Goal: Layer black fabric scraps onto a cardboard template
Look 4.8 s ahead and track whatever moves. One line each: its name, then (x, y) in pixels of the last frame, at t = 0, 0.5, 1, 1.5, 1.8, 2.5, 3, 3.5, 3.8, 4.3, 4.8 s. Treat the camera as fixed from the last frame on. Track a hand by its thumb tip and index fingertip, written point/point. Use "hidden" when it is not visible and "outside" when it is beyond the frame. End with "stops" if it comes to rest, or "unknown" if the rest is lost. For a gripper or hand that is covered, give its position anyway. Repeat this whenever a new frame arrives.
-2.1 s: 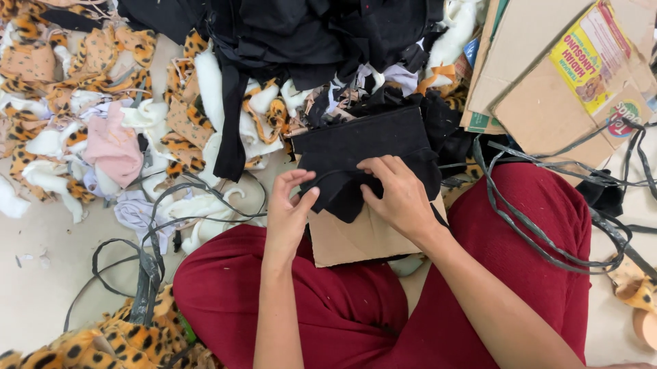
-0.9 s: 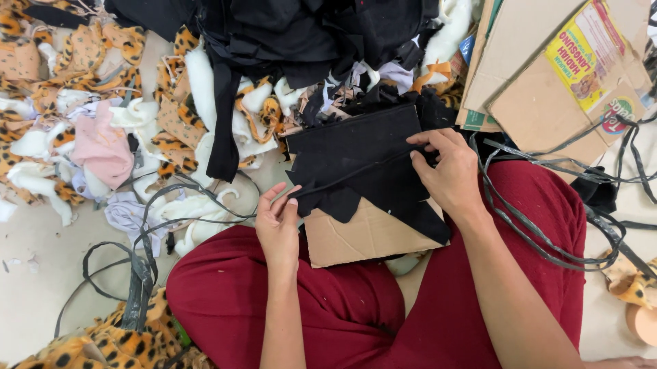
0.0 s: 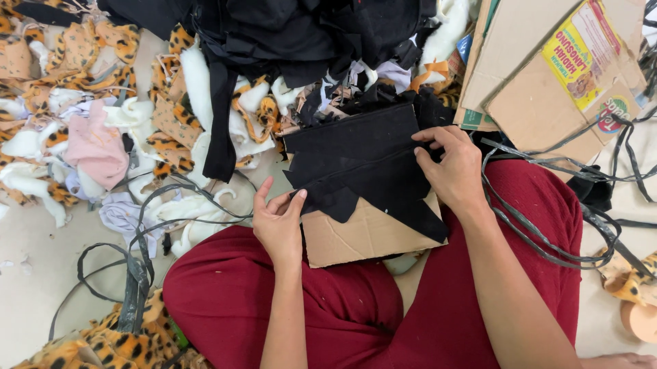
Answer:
rounded black fabric scrap: hidden hidden hidden hidden hidden outside outside outside (313, 42) (300, 145) (345, 230)
left hand: (303, 195)/(270, 180) (303, 198)/(278, 178) (304, 200)/(291, 174) (300, 194)/(277, 179) (299, 195)/(279, 181) (301, 138)/(284, 114) (282, 129)/(280, 115) (275, 136)/(278, 113) (262, 153)/(299, 123) (300, 155)/(310, 151) (345, 228)/(359, 218)
right hand: (420, 152)/(417, 138) (422, 154)/(425, 135) (425, 152)/(430, 134) (426, 153)/(429, 136) (429, 154)/(432, 137) (358, 108)/(355, 95) (266, 5)/outside outside (351, 9)/(355, 1) (348, 154)/(337, 143) (385, 191)/(369, 210)

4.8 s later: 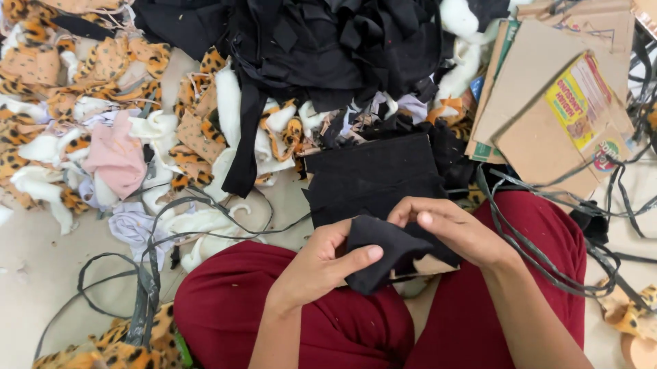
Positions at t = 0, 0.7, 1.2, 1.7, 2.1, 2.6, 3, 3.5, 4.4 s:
rounded black fabric scrap: (382, 251) (436, 272) (399, 271) (369, 255) (370, 250) (371, 248) (377, 246) (385, 239) (379, 255)
left hand: (378, 249)/(387, 240) (402, 276)/(380, 276) (379, 285)/(377, 269) (328, 248)/(328, 241) (331, 242)/(327, 232) (329, 239)/(324, 230) (377, 250)/(380, 230) (376, 251)/(377, 225) (355, 259)/(363, 248)
right hand: (417, 215)/(395, 233) (459, 240)/(466, 243) (402, 238)/(416, 243) (397, 229)/(392, 218) (399, 216)/(397, 202) (405, 211)/(401, 194) (407, 218)/(402, 193) (430, 211)/(420, 191) (408, 282)/(397, 267)

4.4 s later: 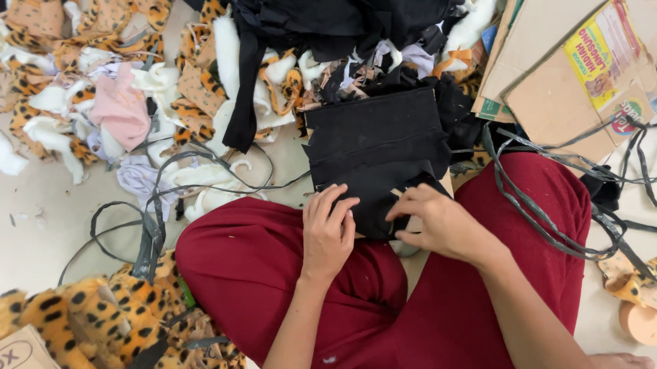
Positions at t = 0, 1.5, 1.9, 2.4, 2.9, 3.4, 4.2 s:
rounded black fabric scrap: (372, 203) (362, 204) (362, 203) (363, 201) (360, 199) (359, 196) (355, 196)
left hand: (349, 210)/(357, 200) (322, 202)/(314, 195) (321, 211)/(313, 201) (322, 211)/(314, 202) (318, 195)/(309, 189) (316, 194)/(306, 185) (395, 233)/(391, 213)
right hand: (400, 234)/(391, 219) (398, 233)/(399, 221) (403, 228)/(399, 217) (411, 221)/(405, 203) (398, 229)/(397, 214) (398, 223)/(396, 209) (419, 174)/(418, 160)

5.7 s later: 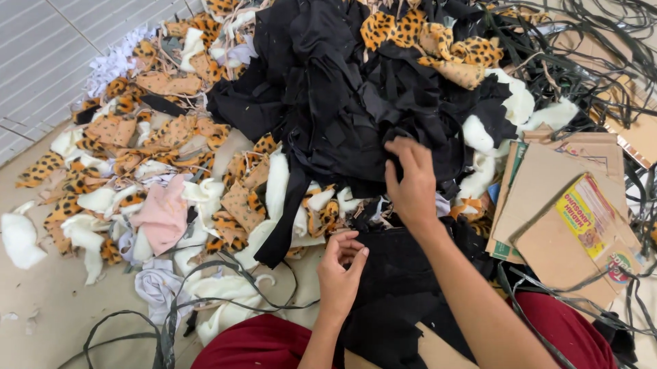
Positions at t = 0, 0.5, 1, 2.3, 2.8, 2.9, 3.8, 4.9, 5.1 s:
wide ragged black fabric scrap: (427, 138) (418, 140) (424, 125) (401, 346) (424, 337) (429, 334) (435, 331) (427, 326) (425, 325)
left hand: (364, 249)/(359, 236) (365, 246)/(361, 233) (367, 246)/(361, 234) (381, 317)/(386, 309) (404, 321)/(406, 312) (409, 318)/(412, 309) (425, 337)/(419, 317) (412, 303)/(407, 287) (408, 301)/(402, 284)
right hand: (393, 160)/(387, 144) (410, 137)/(419, 126) (451, 100)/(449, 109) (426, 368)/(401, 338) (463, 354)/(457, 338) (471, 350)/(468, 334) (493, 324)/(485, 317) (491, 335)/(482, 326) (487, 336)/(480, 326)

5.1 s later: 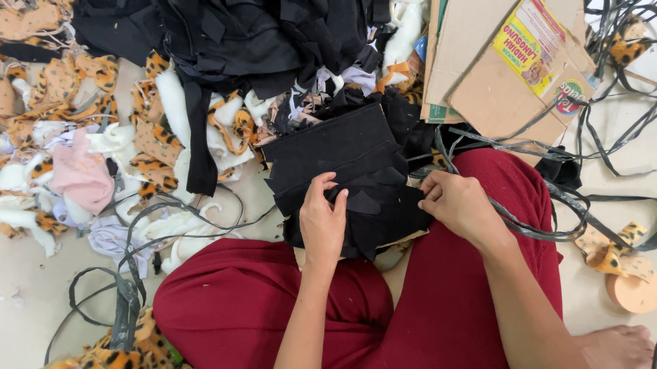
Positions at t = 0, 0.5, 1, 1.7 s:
left hand: (342, 193)/(333, 177) (321, 193)/(315, 177) (281, 152)/(272, 142) (269, 145)/(265, 139)
right hand: (427, 205)/(422, 198) (421, 204)/(422, 181) (304, 112)/(293, 101) (327, 10)/(336, 17)

